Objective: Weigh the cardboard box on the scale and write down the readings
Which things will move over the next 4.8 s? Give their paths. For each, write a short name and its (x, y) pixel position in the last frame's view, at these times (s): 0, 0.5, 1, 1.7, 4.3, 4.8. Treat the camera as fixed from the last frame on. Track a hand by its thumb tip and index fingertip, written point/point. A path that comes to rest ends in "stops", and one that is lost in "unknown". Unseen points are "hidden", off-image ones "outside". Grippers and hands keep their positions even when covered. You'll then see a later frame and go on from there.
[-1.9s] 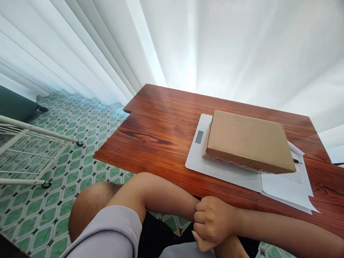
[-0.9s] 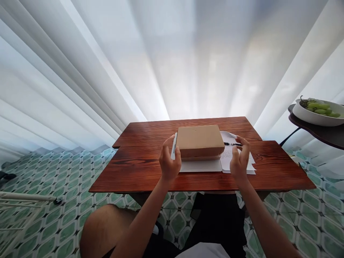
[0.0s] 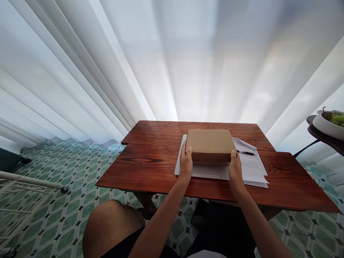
brown cardboard box: (210, 145) (202, 142) (163, 144) (145, 154) (148, 153) (148, 153)
left hand: (189, 146)/(185, 140) (179, 145)/(176, 137) (138, 152)/(135, 145) (122, 163)/(118, 157) unknown
right hand: (235, 150)/(231, 146) (227, 147)/(224, 142) (188, 144)/(187, 138) (168, 150)/(168, 145) (246, 154)/(245, 153) (247, 151)/(247, 152)

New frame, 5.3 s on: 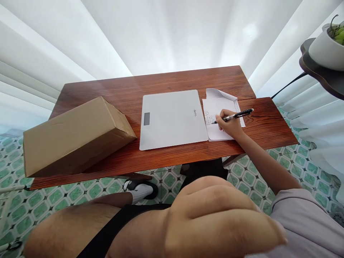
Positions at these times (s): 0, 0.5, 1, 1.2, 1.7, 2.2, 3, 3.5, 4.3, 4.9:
black pen: (234, 116) (232, 119) (231, 119) (231, 119) (231, 118) (232, 117) (236, 112) (222, 106) (223, 109) (223, 109)
left hand: (232, 193)/(229, 176) (220, 153)/(225, 146) (216, 149)/(220, 142) (216, 150)/(219, 143) (216, 150)/(218, 143) (216, 150)/(219, 143) (216, 150)/(219, 143) (217, 149)/(219, 144) (148, 155)/(156, 148) (4, 169)/outside
right hand: (214, 117)/(221, 123) (214, 117)/(220, 124) (213, 117)/(219, 124) (213, 117)/(219, 124) (213, 118)/(220, 124) (213, 117)/(220, 124) (232, 103)/(234, 101) (231, 109)/(231, 104) (238, 106)/(231, 113) (207, 112)/(205, 117)

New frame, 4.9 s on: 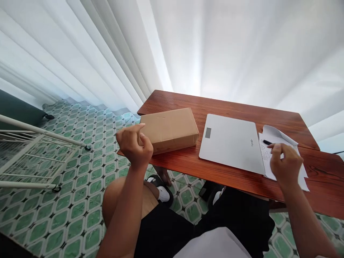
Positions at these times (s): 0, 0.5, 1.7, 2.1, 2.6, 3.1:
brown cardboard box: (168, 131) (168, 131) (171, 128) (191, 123) (239, 125) (249, 132)
left hand: (141, 136)/(145, 126) (143, 136)/(136, 123) (143, 140)/(137, 128) (159, 135)/(154, 119) (205, 127)/(203, 113) (220, 130)/(220, 117)
right hand: (277, 147)/(269, 150) (197, 136)/(202, 123) (196, 134)/(199, 122) (222, 132)/(223, 119) (278, 138)/(272, 125) (285, 145)/(278, 133)

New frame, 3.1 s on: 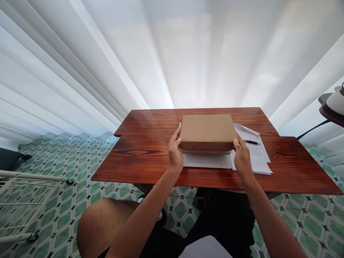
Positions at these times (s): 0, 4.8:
right hand: (235, 139)/(233, 129) (154, 180)/(165, 178)

